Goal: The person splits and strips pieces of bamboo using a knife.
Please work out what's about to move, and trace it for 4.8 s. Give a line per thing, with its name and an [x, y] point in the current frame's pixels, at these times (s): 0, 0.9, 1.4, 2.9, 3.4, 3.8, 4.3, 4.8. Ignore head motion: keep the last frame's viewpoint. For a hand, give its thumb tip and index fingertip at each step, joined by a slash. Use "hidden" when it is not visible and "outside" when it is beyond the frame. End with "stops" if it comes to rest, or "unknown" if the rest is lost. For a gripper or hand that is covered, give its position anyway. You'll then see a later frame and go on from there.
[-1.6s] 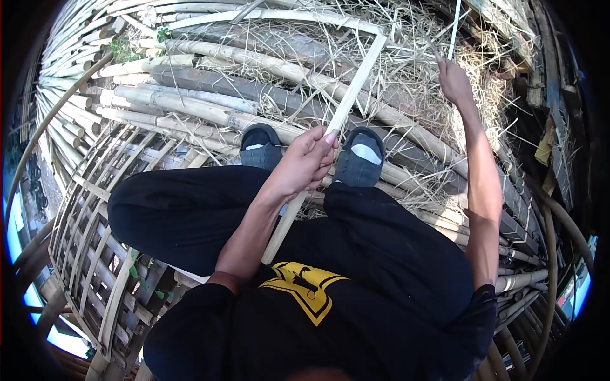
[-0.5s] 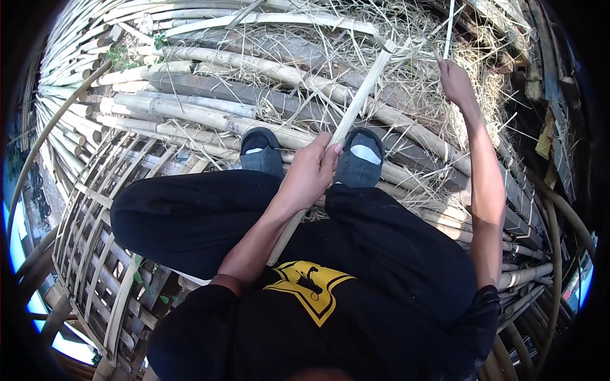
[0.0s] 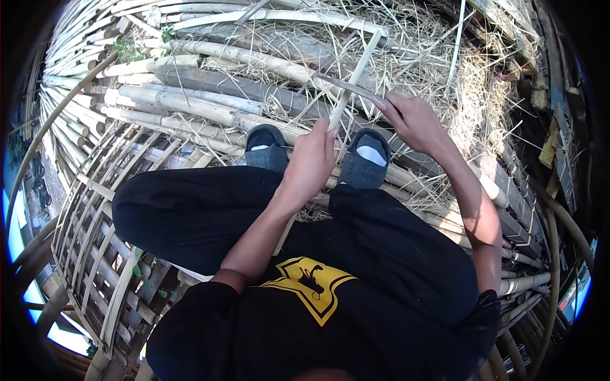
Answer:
flat bamboo strip: [333, 128] [335, 127] [334, 127] [342, 134] [339, 119] [345, 102] [278, 86] [357, 105]
knife with dark handle: [367, 94] [372, 94] [353, 119] [427, 65] [425, 59] [384, 39] [290, 95] [365, 125]
left hand: [333, 131]/[329, 135] [337, 131]/[337, 119] [342, 129]/[339, 116] [342, 153]/[342, 151] [350, 122]/[348, 110] [358, 112]/[353, 96] [294, 85]/[319, 97] [345, 106]/[363, 129]
right hand: [381, 104]/[393, 110] [385, 99]/[398, 111] [367, 129]/[380, 135] [433, 69]/[437, 84] [414, 68]/[410, 83] [356, 50]/[368, 63] [336, 54]/[325, 45] [375, 107]/[363, 99]

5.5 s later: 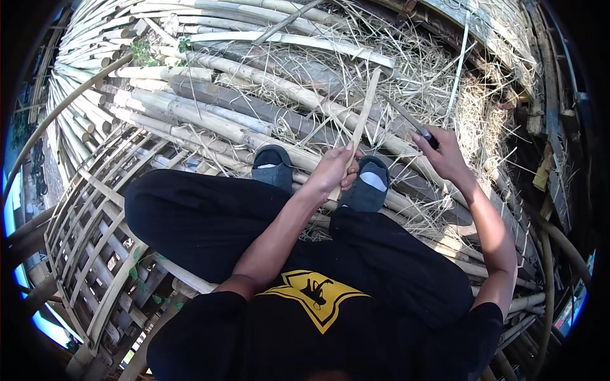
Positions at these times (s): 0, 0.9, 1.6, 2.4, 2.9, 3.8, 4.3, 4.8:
flat bamboo strip: [357, 135] [391, 102] [367, 94] [377, 102] [366, 97] [381, 101] [386, 111] [401, 127]
knife with dark handle: [416, 124] [400, 103] [358, 143] [400, 96] [359, 145] [371, 144] [397, 104] [455, 86]
left hand: [353, 147]/[361, 156] [369, 158]/[369, 170] [358, 153]/[357, 158] [356, 157]/[349, 169] [352, 151]/[348, 171] [355, 158]/[348, 170] [357, 160]/[350, 171] [361, 170]/[354, 177]
right hand: [414, 138]/[422, 143] [385, 107]/[390, 123] [371, 153]/[381, 151] [401, 110]/[409, 116] [372, 154]/[382, 155] [384, 149]/[392, 144] [405, 115]/[412, 120] [459, 91]/[465, 98]

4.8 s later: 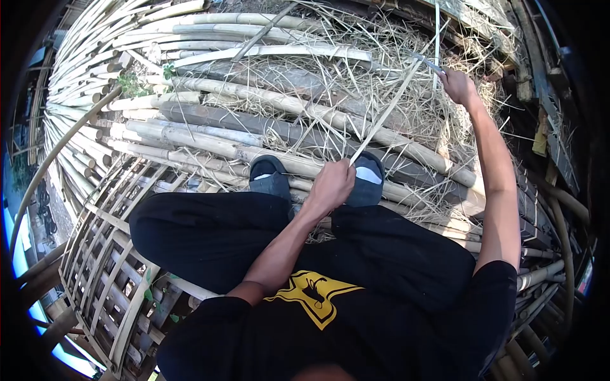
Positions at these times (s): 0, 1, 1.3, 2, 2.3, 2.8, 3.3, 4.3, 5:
flat bamboo strip: [383, 117] [345, 89] [347, 95] [341, 97] [353, 96] [351, 103] [353, 102] [342, 85] [357, 100]
knife with dark handle: [434, 67] [341, 139] [391, 85] [352, 129] [374, 94] [356, 127] [379, 94] [349, 129] [416, 69]
left hand: [351, 167]/[345, 174] [342, 146]/[339, 147] [339, 152]/[337, 160] [335, 151]/[332, 159] [341, 157]/[338, 163] [339, 151]/[336, 158] [346, 151]/[342, 163] [342, 142]/[341, 152] [341, 161]/[338, 167]
right hand: [438, 70]/[447, 77] [355, 147]/[364, 146] [397, 91]/[405, 98] [364, 133]/[374, 132] [386, 104]/[395, 111] [369, 129]/[378, 130] [383, 101]/[396, 115] [360, 135]/[373, 135] [417, 71]/[425, 87]

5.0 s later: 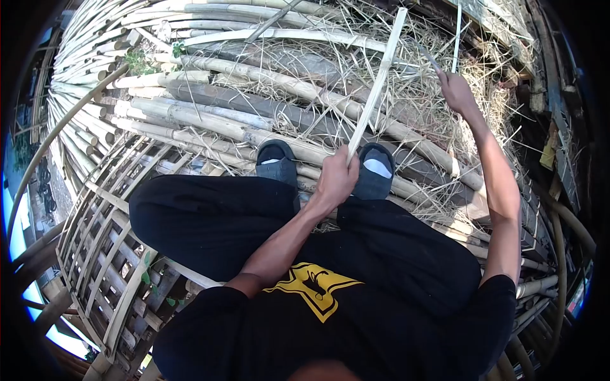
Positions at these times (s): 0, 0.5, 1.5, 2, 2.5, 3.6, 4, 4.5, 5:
flat bamboo strip: [376, 91] [364, 77] [363, 78] [362, 78] [361, 86] [365, 89] [380, 89] [393, 105] [370, 82]
knife with dark handle: [436, 67] [365, 119] [395, 99] [362, 122] [368, 102] [371, 101] [402, 77] [436, 73] [405, 83]
left hand: [355, 152]/[350, 158] [355, 134]/[358, 146] [364, 136]/[360, 143] [366, 140]/[357, 146] [358, 127]/[356, 143] [353, 139]/[349, 149] [362, 144]/[359, 154] [364, 162]/[359, 170] [363, 141]/[366, 154]
right hand: [437, 69]/[443, 86] [378, 126]/[387, 129] [398, 109]/[414, 118] [379, 126]/[387, 125] [387, 103]/[392, 103] [389, 111]/[395, 110] [419, 89]/[425, 90] [448, 69]/[452, 74] [393, 82]/[390, 99]

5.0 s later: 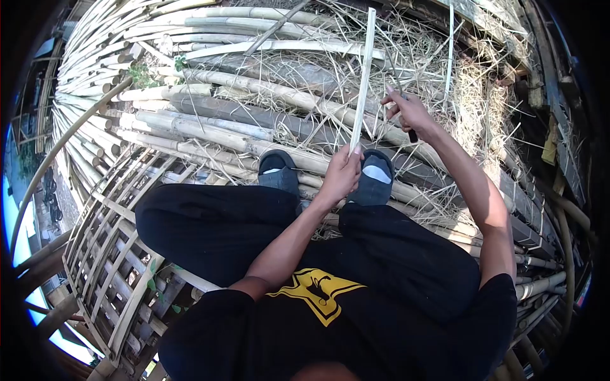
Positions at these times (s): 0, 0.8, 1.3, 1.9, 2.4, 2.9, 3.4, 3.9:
flat bamboo strip: [363, 90] [365, 117] [359, 123] [351, 132] [347, 132] [339, 126] [351, 136] [351, 142]
knife with dark handle: [398, 88] [377, 105] [375, 81] [358, 136] [353, 136] [370, 101] [408, 116] [357, 149]
left hand: [359, 147]/[362, 160] [342, 137]/[327, 117] [354, 146]/[354, 155] [352, 146]/[351, 155] [345, 146]/[342, 153] [342, 142]/[336, 150] [354, 150]/[353, 159] [355, 170]/[351, 163]
right hand: [387, 88]/[386, 105] [394, 109]/[399, 100] [372, 100]/[381, 99] [372, 144]/[380, 143] [368, 141]/[376, 138] [384, 110]/[391, 109] [399, 129]/[414, 144] [366, 158]/[373, 157]

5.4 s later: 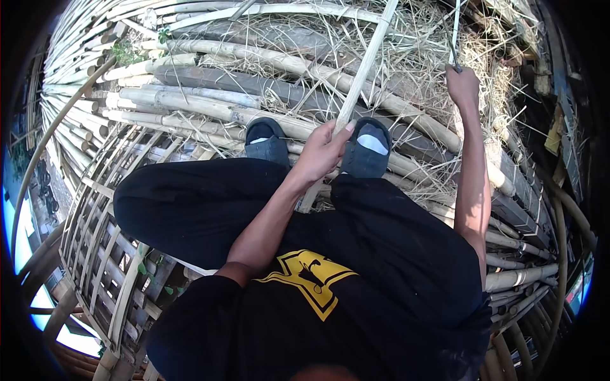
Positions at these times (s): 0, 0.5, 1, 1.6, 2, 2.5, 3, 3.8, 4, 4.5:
flat bamboo strip: [351, 101] [348, 99] [342, 103] [343, 101] [344, 106] [342, 108] [339, 106] [331, 107] [326, 113] [332, 108]
knife with dark handle: [455, 60] [353, 112] [405, 63] [358, 95] [352, 112] [361, 101] [404, 80] [362, 79] [454, 49] [347, 109]
left hand: [354, 125]/[348, 138] [348, 121]/[343, 131] [342, 125]/[340, 132] [345, 118]/[345, 118] [342, 122]/[338, 120] [342, 121]/[337, 119] [340, 118]/[336, 124] [334, 116]/[329, 120] [326, 130]/[322, 140] [335, 119]/[340, 128]
right hand: [448, 67]/[450, 81] [365, 124]/[373, 124] [409, 70]/[414, 77] [374, 107]/[384, 109] [361, 121]/[371, 123] [371, 106]/[383, 108] [408, 88]/[417, 103] [371, 84]/[384, 90] [453, 52]/[451, 69] [356, 118]/[369, 126]

